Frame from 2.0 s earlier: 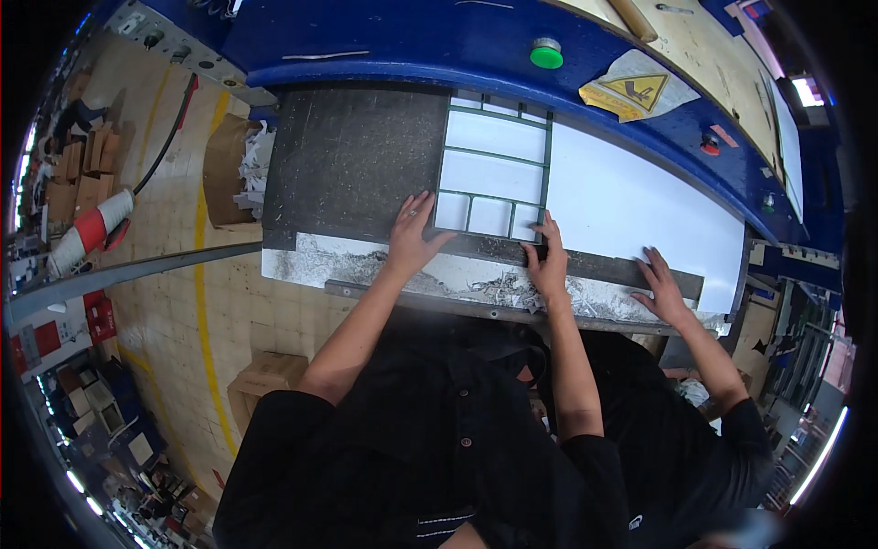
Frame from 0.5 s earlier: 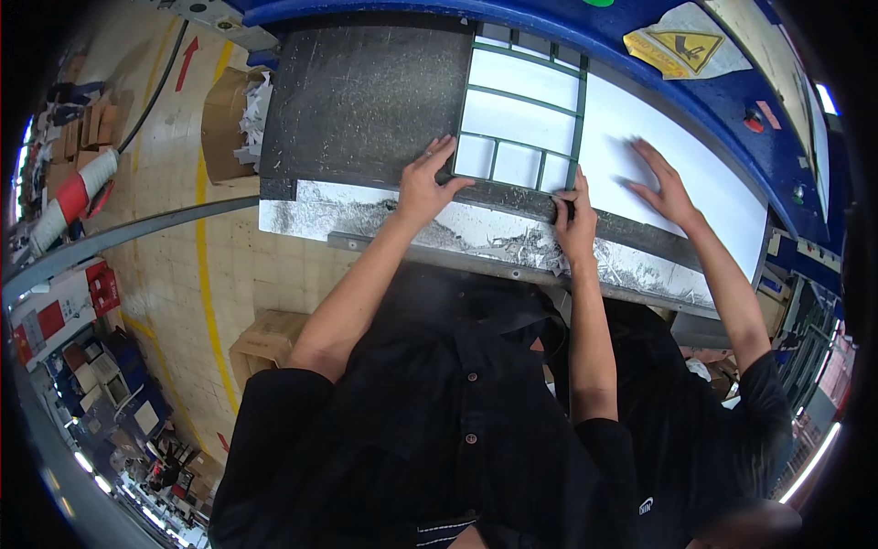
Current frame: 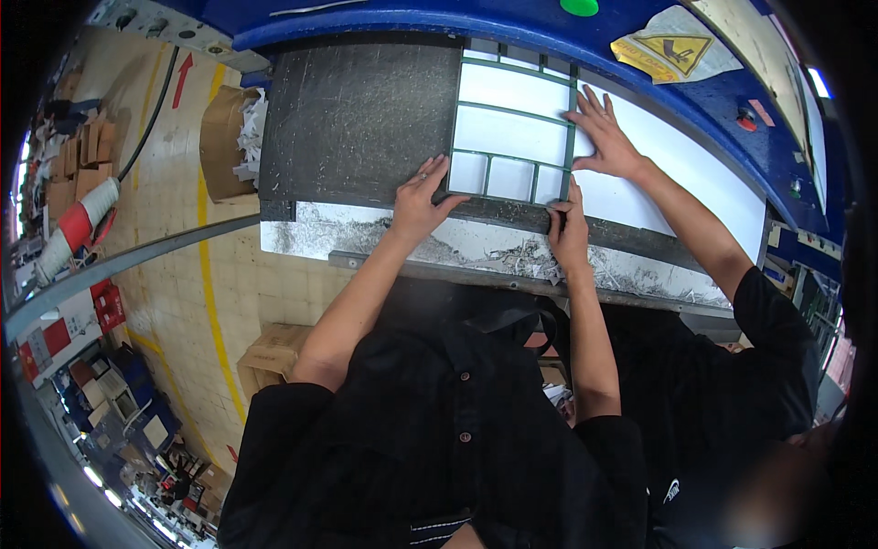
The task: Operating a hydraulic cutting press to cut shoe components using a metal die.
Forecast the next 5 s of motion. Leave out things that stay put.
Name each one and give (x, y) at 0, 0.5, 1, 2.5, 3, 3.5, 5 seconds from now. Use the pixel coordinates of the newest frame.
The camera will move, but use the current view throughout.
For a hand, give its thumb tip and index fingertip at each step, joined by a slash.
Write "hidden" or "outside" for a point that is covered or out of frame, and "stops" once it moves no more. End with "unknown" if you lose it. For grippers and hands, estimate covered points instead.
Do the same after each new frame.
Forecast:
green metal grid cutting die: (513, 126) (524, 116) (532, 115) (525, 97) (580, 52) stops
dark sliding press table with worn white edge: (494, 178) (494, 178) (494, 178) (494, 178) (516, 170) (546, 143) (571, 133)
left hand: (464, 198)/(448, 158) (465, 191)/(451, 151) (469, 192)/(456, 152) (465, 184)/(453, 147) (473, 114)/(457, 82) (626, 1)/outside outside
right hand: (554, 208)/(557, 203) (557, 204)/(562, 200) (558, 206)/(563, 202) (557, 199)/(563, 195) (569, 218)/(587, 202) (560, 203)/(564, 183) (581, 183)/(589, 163)

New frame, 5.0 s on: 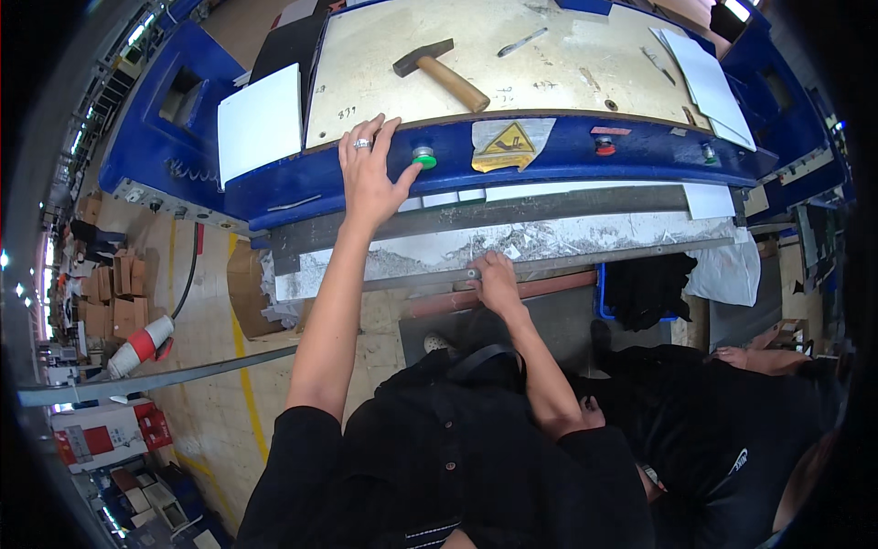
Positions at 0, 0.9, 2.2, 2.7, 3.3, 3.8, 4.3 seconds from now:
green metal grid cutting die: (446, 200) (446, 200) (406, 272) (377, 296) (420, 293) (448, 287) (518, 257)
dark sliding press table with worn white edge: (494, 236) (495, 291) stops
left hand: (417, 162)/(399, 121) (434, 310)/(431, 307) (427, 360)/(426, 300) (416, 376)/(393, 325) (446, 375)/(438, 338) (492, 349)/(489, 314) (320, 130)/(304, 126)
right hand: (472, 282)/(472, 267) (501, 263)/(505, 274) (468, 294)/(451, 284) (384, 327)/(389, 286) (441, 324)/(442, 315) (529, 345)/(530, 341) (554, 369)/(545, 356)

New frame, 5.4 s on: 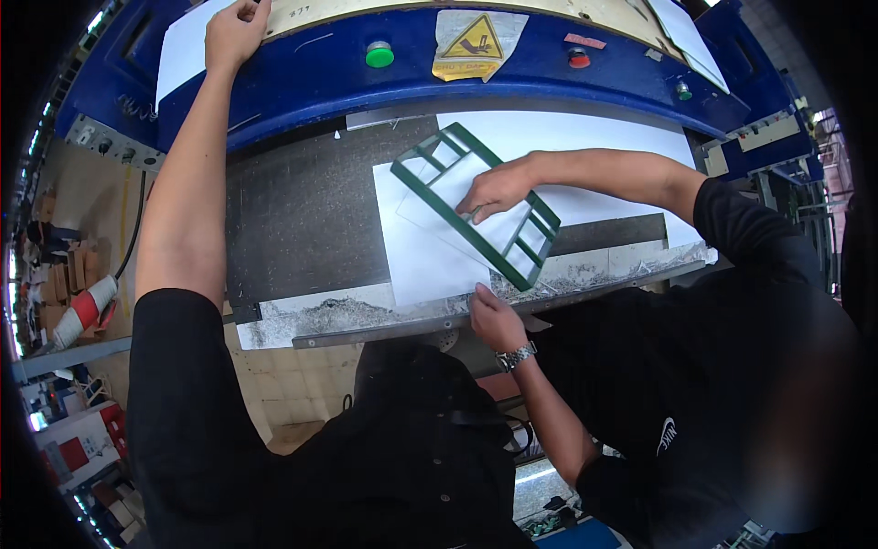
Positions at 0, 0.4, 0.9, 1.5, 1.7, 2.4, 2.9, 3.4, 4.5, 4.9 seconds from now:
left hand: outside/(264, 8) outside/(269, 0) outside outside outside/(257, 8) outside/(266, 12) outside/(255, 13) outside/(262, 9) outside/(260, 6) (262, 16)/(257, 32)
right hand: (481, 297)/(495, 296) (463, 294)/(470, 289) (398, 288)/(402, 277) (434, 278)/(444, 247) (433, 270)/(434, 241) (454, 244)/(448, 238) (459, 243)/(450, 231) (475, 243)/(467, 228) (495, 259)/(485, 244) (489, 253)/(483, 238)

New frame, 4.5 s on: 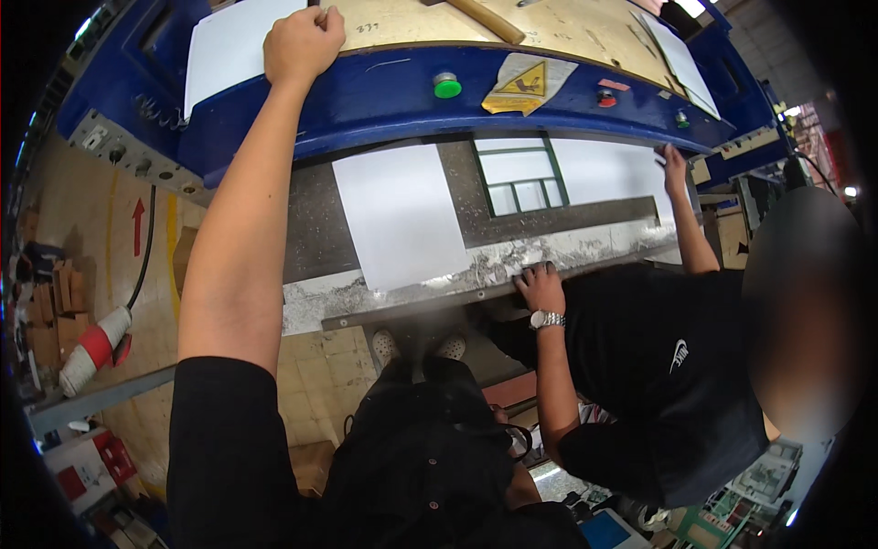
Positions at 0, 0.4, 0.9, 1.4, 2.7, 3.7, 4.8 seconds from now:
left hand: (338, 11)/(322, 28) (336, 40)/(322, 57) (316, 69)/(303, 85) (312, 59)/(298, 74) (325, 45)/(309, 61) (332, 47)/(319, 58) (326, 40)/(310, 57)
right hand: (531, 270)/(522, 257) (521, 264)/(515, 252) (504, 237)/(499, 227) (508, 248)/(503, 241) (495, 258)/(498, 254) (511, 289)/(522, 289) (475, 300)/(481, 294)

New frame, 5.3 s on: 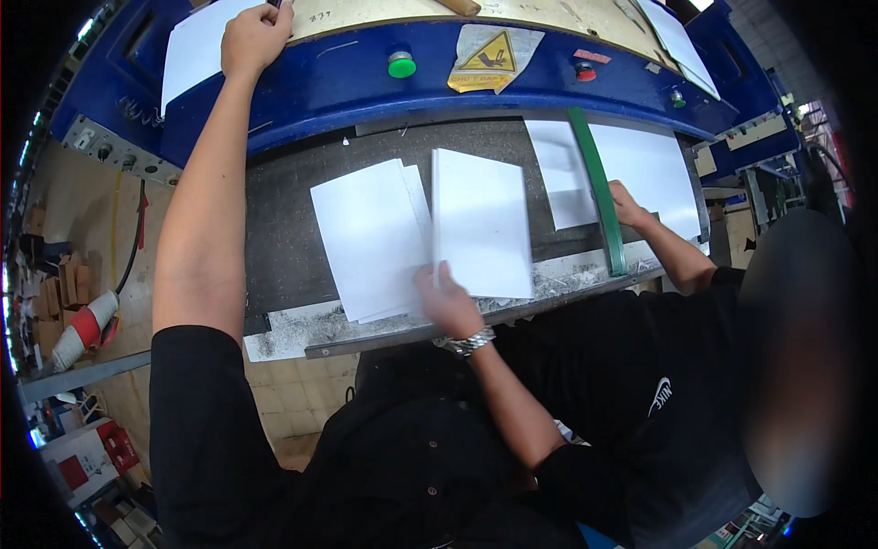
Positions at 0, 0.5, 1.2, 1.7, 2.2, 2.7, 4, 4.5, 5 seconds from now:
left hand: (291, 5)/(275, 25) (306, 6)/(293, 27) (267, 14)/(255, 33) (270, 6)/(255, 23) outside/(266, 18) (247, 14)/(236, 33) (254, 13)/(242, 33) (250, 1)/(238, 22) (267, 11)/(255, 31)
right hand: (441, 279)/(431, 271) (542, 238)/(537, 225) (507, 237)/(496, 232) (510, 244)/(505, 235) (501, 252)/(492, 245) (530, 242)/(527, 230) (512, 236)/(506, 222) (538, 217)/(528, 202) (539, 193)/(530, 177)

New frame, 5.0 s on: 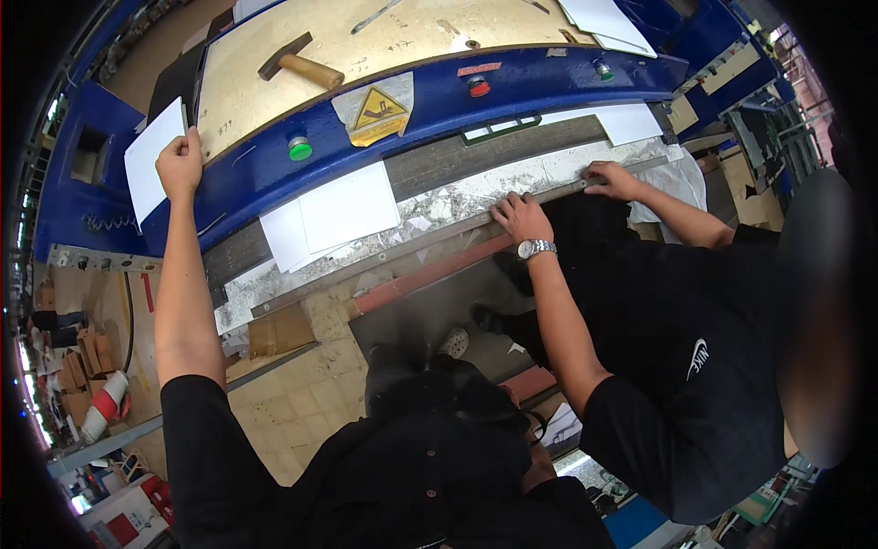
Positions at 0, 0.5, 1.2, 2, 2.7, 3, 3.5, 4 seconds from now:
left hand: (195, 126)/(193, 146) (191, 123)/(189, 145) (187, 120)/(186, 139) (176, 121)/(174, 140) (181, 114)/(179, 133) (181, 115)/(178, 134) (184, 117)/(182, 136) (240, 95)/(240, 105)
right hand: (512, 222)/(499, 209) (510, 218)/(499, 204) (537, 270)/(541, 256) (497, 251)/(495, 253) (520, 237)/(526, 243) (503, 279)/(512, 279) (421, 332)/(419, 325) (582, 218)/(580, 209)

